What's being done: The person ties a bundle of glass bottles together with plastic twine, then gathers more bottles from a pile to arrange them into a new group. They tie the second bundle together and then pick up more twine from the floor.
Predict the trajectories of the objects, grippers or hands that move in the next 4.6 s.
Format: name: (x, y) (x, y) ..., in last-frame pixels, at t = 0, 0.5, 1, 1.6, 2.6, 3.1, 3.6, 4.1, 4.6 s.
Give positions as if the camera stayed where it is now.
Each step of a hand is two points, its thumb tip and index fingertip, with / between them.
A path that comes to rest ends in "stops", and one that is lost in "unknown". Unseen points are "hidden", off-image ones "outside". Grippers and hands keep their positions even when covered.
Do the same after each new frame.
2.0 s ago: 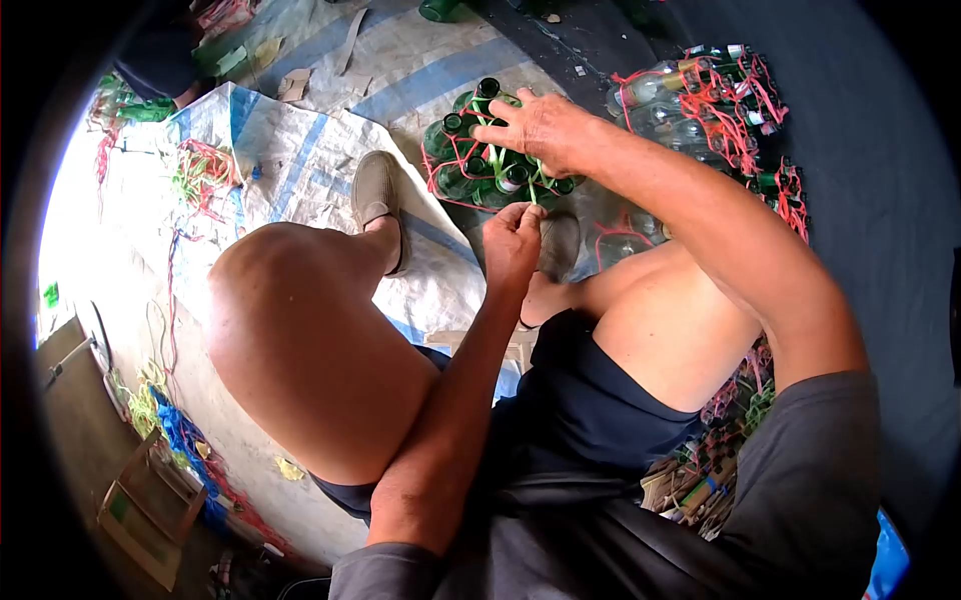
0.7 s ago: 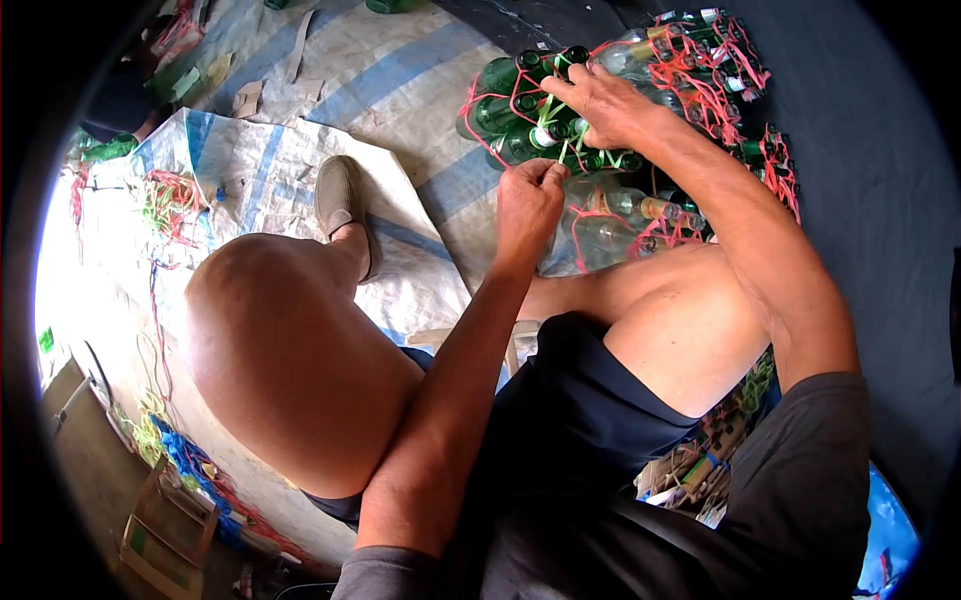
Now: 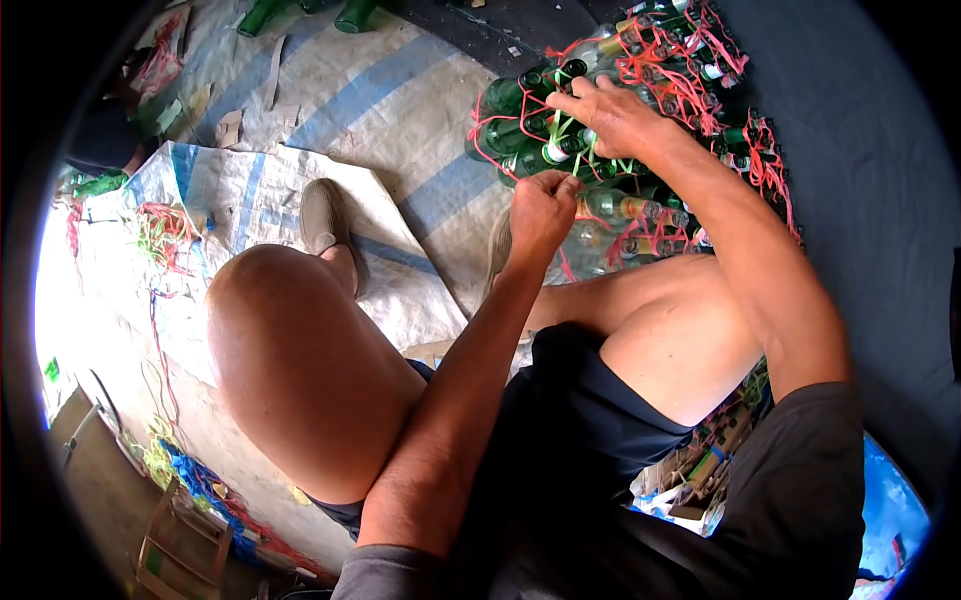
tied bundle of green glass bottles: (541, 130) (546, 126) (555, 130) (566, 130) (554, 123) stops
left hand: (571, 176)/(572, 182) (562, 176)/(562, 180) (576, 187)/(576, 195) (585, 200)/(578, 204) (522, 308)/(516, 309) (510, 312)/(516, 328) (447, 235)/(482, 251) (430, 267)/(460, 280) (427, 272)/(455, 284)
right hand: (604, 131)/(551, 97) (604, 142)/(545, 93) (603, 117)/(557, 76) (615, 92)/(589, 61) (734, 120)/(720, 90) (640, 382)/(668, 321) (538, 412)/(581, 375) (498, 430)/(535, 388) (493, 433)/(523, 396)

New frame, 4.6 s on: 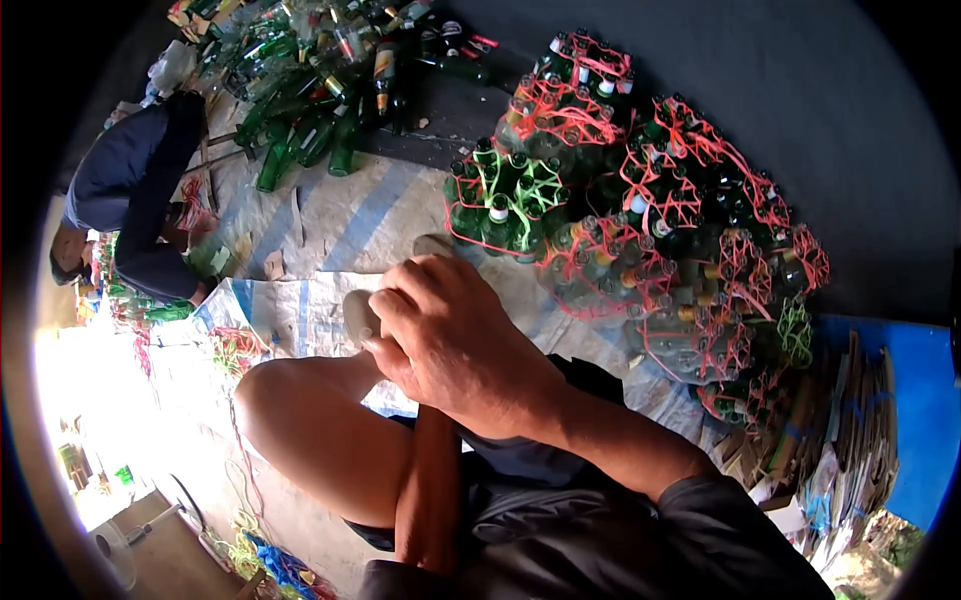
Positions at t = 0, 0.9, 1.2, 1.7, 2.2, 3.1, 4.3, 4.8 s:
left hand: (429, 328)/(454, 334) (461, 305)/(481, 306) (468, 307)/(490, 309) (453, 313)/(473, 314) (455, 323)/(463, 325) (440, 357)/(446, 358) (240, 405)/(241, 390) (257, 466)/(250, 452)
right hand: (392, 344)/(396, 316) (414, 292)/(412, 265) (465, 254)/(463, 235) (435, 280)/(427, 252) (415, 317)/(405, 272) (365, 399)/(358, 359) (412, 347)/(389, 294) (401, 341)/(383, 288)

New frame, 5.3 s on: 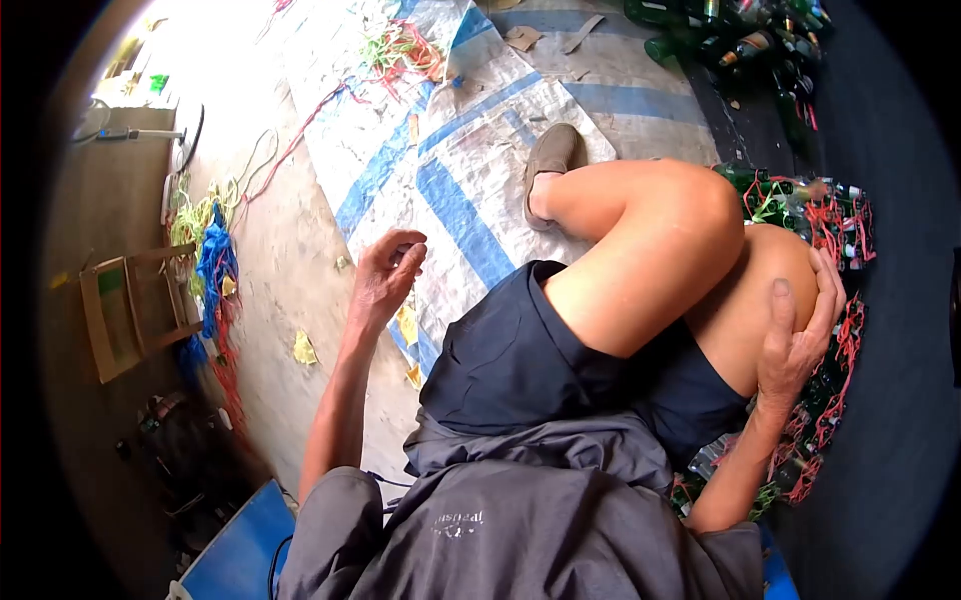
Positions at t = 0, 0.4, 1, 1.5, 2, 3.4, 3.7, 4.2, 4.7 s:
left hand: (422, 246)/(424, 242) (432, 265)/(432, 261) (501, 219)/(506, 205) (597, 176)/(611, 156) (484, 303)/(502, 285) (441, 331)/(444, 328) (446, 298)/(450, 301) (458, 299)/(464, 304) (460, 195)/(471, 201)
right hand: (784, 282)/(815, 251) (787, 284)/(816, 256) (786, 289)/(825, 258) (777, 286)/(823, 255) (770, 287)/(821, 254) (780, 293)/(823, 257) (808, 301)/(823, 268) (796, 303)/(821, 276) (776, 284)/(827, 254)

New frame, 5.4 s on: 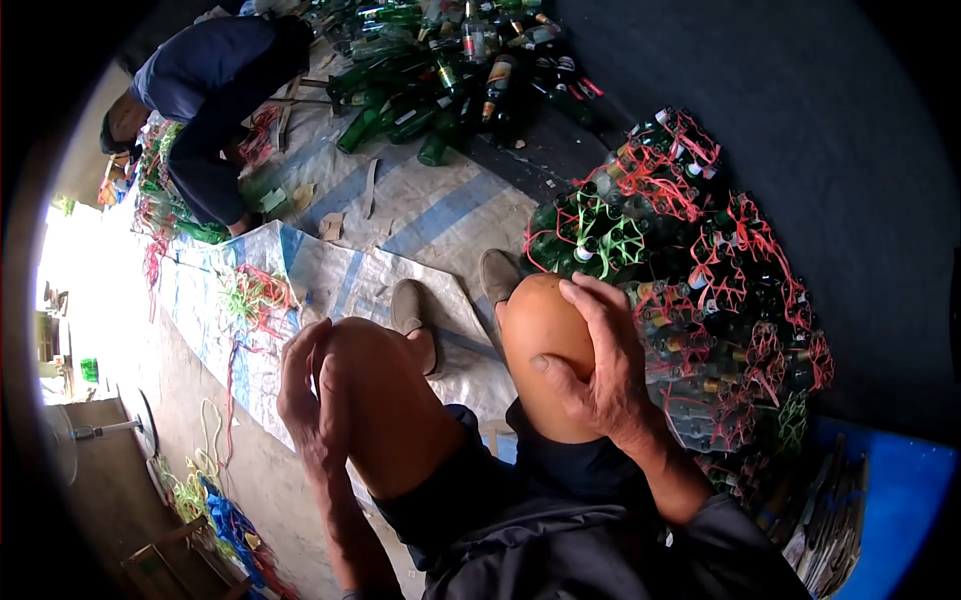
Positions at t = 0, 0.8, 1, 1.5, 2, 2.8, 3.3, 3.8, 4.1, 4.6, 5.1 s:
left hand: (330, 352)/(321, 324) (360, 352)/(339, 322) (360, 352)/(341, 319) (338, 351)/(327, 322) (300, 362)/(304, 331) (412, 383)/(404, 381) (481, 399)/(469, 395) (423, 284)/(397, 273) (381, 307)/(391, 314) (420, 301)/(419, 306) (429, 291)/(424, 295)
right hand: (539, 356)/(569, 280) (523, 354)/(543, 272) (565, 304)/(547, 271) (530, 312)/(517, 309) (549, 323)/(525, 330) (518, 282)/(512, 295) (494, 275)/(503, 284) (505, 280)/(509, 288) (493, 263)/(489, 270) (483, 191)/(486, 184) (494, 157)/(487, 141)

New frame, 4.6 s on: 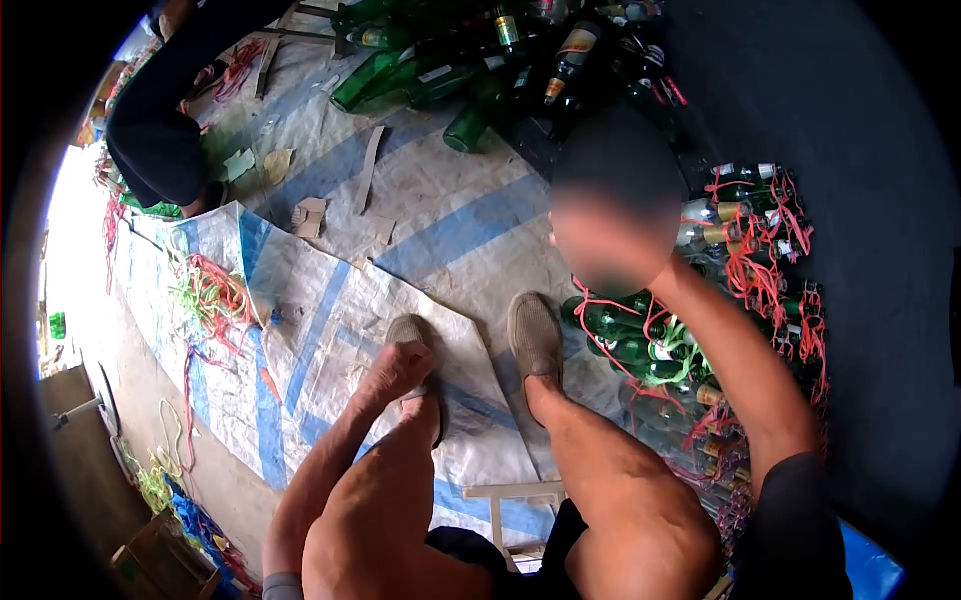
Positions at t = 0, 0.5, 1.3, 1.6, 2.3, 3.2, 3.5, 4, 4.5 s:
green glass bottle: hidden (569, 115) (573, 113) (575, 118) (559, 145) (485, 199) (446, 240) (442, 251) (444, 251)
left hand: (429, 361)/(426, 365) (443, 349)/(434, 352) (438, 344)/(432, 347) stops
right hand: (553, 236)/(555, 219) (559, 165)/(551, 137) (549, 148)/(551, 135) (549, 154)/(552, 144) (546, 190)/(536, 173) (488, 199)/(487, 174) (447, 249)/(444, 225) (440, 261)/(443, 240) (444, 264)/(439, 233)

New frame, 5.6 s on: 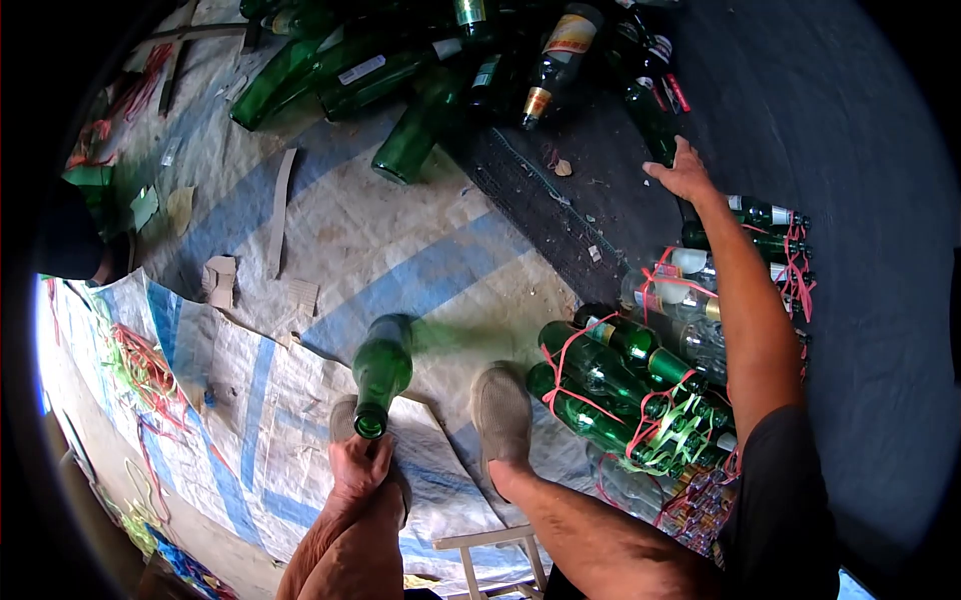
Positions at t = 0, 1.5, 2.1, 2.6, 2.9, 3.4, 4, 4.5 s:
green glass bottle: (652, 120) (629, 137) (577, 217) (569, 234) (534, 262) (450, 314) (432, 335) (444, 352)
right hand: (649, 165)/(680, 134) (617, 183)/(647, 168) (573, 202)/(597, 217) (576, 179)/(586, 186) (540, 240)/(557, 223) (460, 334)/(449, 294) (442, 356)/(424, 322) (450, 367)/(430, 340)

